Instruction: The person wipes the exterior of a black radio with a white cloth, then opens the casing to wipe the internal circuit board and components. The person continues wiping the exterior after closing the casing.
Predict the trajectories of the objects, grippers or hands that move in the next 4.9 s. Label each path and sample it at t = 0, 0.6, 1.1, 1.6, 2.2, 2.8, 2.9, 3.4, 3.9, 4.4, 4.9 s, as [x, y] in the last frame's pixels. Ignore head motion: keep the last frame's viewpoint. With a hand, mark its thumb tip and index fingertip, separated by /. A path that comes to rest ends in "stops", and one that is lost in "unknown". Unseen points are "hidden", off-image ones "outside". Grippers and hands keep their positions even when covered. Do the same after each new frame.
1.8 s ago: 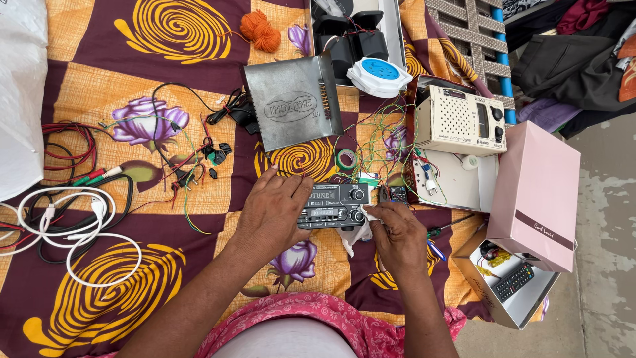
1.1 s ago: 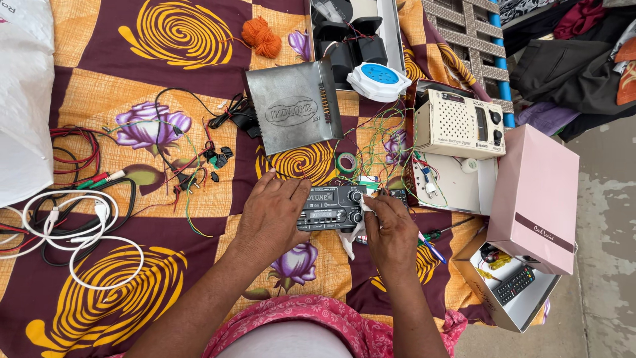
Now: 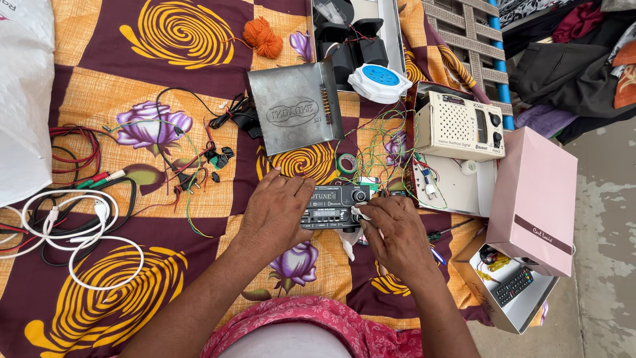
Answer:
black radio with knobs: [317, 207] [318, 208] [319, 197] [318, 188] [316, 190] [316, 189] [315, 190] [317, 192] stops
white cloth: [353, 233] [347, 215] [352, 202] [342, 205] [346, 215] [344, 202] [343, 201] [331, 219] [340, 223] [356, 227] [355, 218]
left hand: [308, 234]/[311, 183] [308, 236]/[308, 179] [309, 228]/[311, 175] [307, 214]/[307, 164] [307, 219]/[306, 164] [307, 213]/[306, 162] [305, 217]/[306, 164] [305, 216]/[307, 164] [315, 225]/[308, 168] [307, 221]/[305, 168] [306, 222]/[305, 168]
right hand: [367, 223]/[363, 208] [348, 220]/[351, 207] [344, 221]/[351, 200] [341, 223]/[348, 196] [348, 226]/[353, 210] [333, 221]/[346, 195] [334, 218]/[345, 194] [313, 239]/[313, 207] [318, 246]/[351, 209] [364, 232]/[368, 216] [364, 220]/[364, 206]

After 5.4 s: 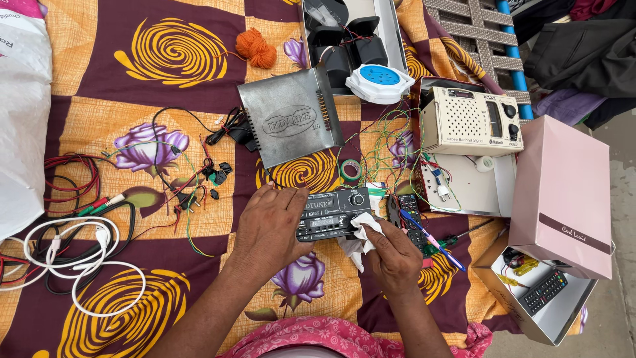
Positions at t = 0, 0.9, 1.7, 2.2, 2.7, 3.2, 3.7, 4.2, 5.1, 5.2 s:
white cloth: [361, 236] [361, 212] [362, 208] [363, 206] [361, 210] [363, 229] [388, 224] [334, 237] [303, 226] [311, 233]
left hand: [308, 244]/[303, 186] [310, 248]/[306, 188] [308, 249]/[304, 190] [308, 250]/[305, 190] [309, 244]/[303, 188] [308, 240]/[304, 188] [306, 239]/[301, 184] [292, 245]/[275, 170] [287, 244]/[278, 190] [286, 243]/[276, 188]
right hand: [374, 238]/[365, 219] [369, 217]/[368, 198] [364, 198]/[363, 196] [361, 201]/[364, 198] [368, 191]/[375, 182] [372, 218]/[371, 199] [402, 223]/[416, 220] [345, 242]/[337, 216] [305, 241]/[301, 218] [317, 240]/[310, 219]

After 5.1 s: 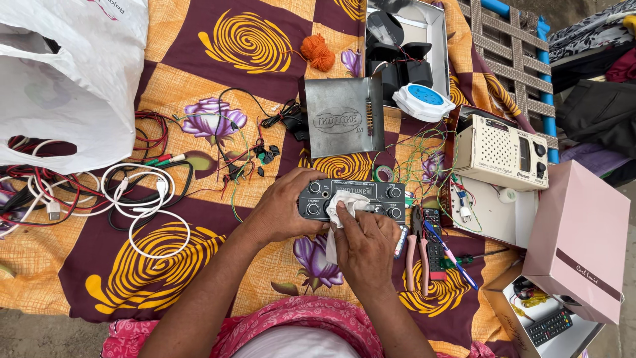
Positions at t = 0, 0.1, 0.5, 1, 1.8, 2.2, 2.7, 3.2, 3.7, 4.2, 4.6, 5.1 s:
black radio with knobs: [351, 201] [350, 203] [353, 204] [353, 205] [352, 205] [353, 204] [354, 206] [355, 212] [357, 215] [357, 213] [360, 217] [354, 216]
white cloth: [341, 217] [346, 224] [415, 224] [355, 216] [348, 216] [347, 213] [360, 205] [361, 211] [369, 220] [376, 207] [370, 216] [391, 262]
left hand: [323, 230]/[323, 179] [323, 229]/[323, 177] [326, 228]/[327, 178] [324, 228]/[327, 179] [328, 233]/[323, 178] [324, 233]/[323, 179] [326, 234]/[326, 178] [328, 240]/[325, 182] [330, 241]/[322, 187] [333, 240]/[323, 188] [330, 246]/[322, 193] [328, 242]/[318, 189]
right hand: [339, 231]/[340, 208] [350, 232]/[349, 211] [449, 203]/[471, 206] [359, 217]/[354, 200] [357, 205]/[349, 189] [355, 207]/[348, 191] [358, 210]/[356, 192] [360, 226]/[360, 204] [369, 229]/[373, 206] [361, 227]/[368, 206] [369, 231]/[371, 209] [412, 257]/[426, 233]

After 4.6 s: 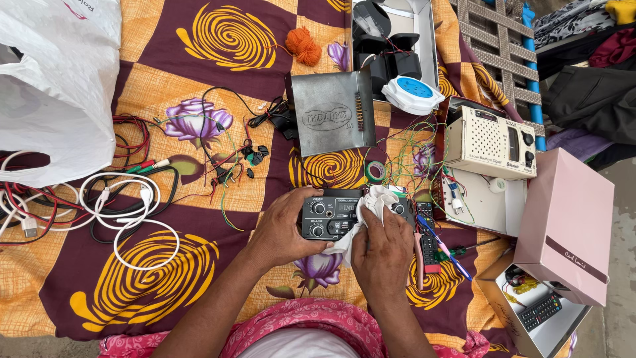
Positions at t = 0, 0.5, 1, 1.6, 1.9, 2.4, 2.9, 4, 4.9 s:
white cloth: [365, 215] [388, 260] [356, 228] [356, 218] [333, 230] [319, 229] [314, 222] [327, 225] [287, 235]
left hand: [326, 246]/[317, 193] [324, 243]/[312, 190] [324, 244]/[313, 190] [325, 236]/[314, 185] [318, 235]/[310, 182] [310, 230]/[310, 183] [317, 232]/[312, 185] [321, 237]/[309, 185] [309, 224]/[309, 181]
right hand: [364, 229]/[366, 207] [408, 253]/[421, 229] [357, 244]/[357, 214] [353, 246]/[353, 216] [339, 244]/[332, 218] [327, 244]/[314, 229] [322, 242]/[309, 227] [334, 215]/[325, 200] [291, 231]/[288, 208]

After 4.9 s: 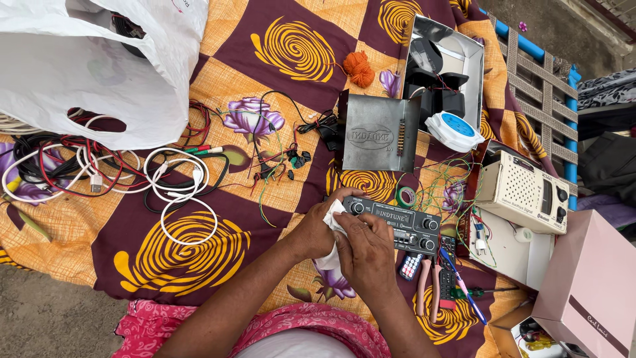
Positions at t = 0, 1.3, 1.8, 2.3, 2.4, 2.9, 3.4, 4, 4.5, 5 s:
black radio with knobs: [389, 226] [388, 225] [390, 224] [395, 220] [393, 216] [394, 218] [391, 217] [390, 216] [389, 211] [388, 210]
white cloth: [332, 237] [347, 245] [342, 245] [358, 244] [362, 249] [347, 243] [353, 248] [358, 248] [372, 244] [369, 241]
left hand: [352, 231]/[359, 190] [354, 242]/[358, 188] [348, 241]/[356, 191] [352, 224]/[358, 191] [352, 226]/[358, 191] [349, 229]/[356, 192] [355, 241]/[355, 188] [357, 241]/[354, 186] stops
right hand: [335, 233]/[338, 211] [355, 259]/[344, 238] [356, 264]/[344, 237] [334, 261]/[344, 218] [337, 273]/[345, 230] [350, 266]/[343, 232] [377, 261]/[365, 239] [378, 255]/[377, 234] [402, 246]/[403, 227] [399, 241]/[401, 212]

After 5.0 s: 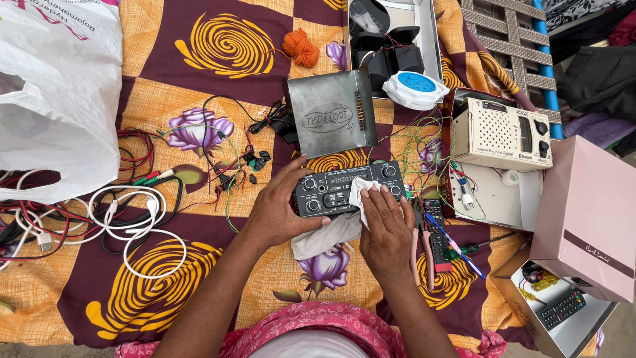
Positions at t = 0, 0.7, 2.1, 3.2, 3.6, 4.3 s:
black radio with knobs: [349, 189] [351, 191] [342, 191] [337, 182] [337, 186] [352, 175]
white cloth: [338, 224] [320, 228] [352, 222] [345, 228] [347, 231] [349, 223]
left hand: [325, 224]/[310, 171] [317, 223]/[311, 170] [321, 224]/[311, 169] [315, 214]/[305, 157] [338, 228]/[329, 148] [375, 197]/[371, 134]
right hand: [370, 216]/[363, 188] [339, 238]/[322, 209] [393, 195]/[397, 176] [373, 205]/[375, 194] [372, 209]/[375, 196] [359, 212]/[366, 199]

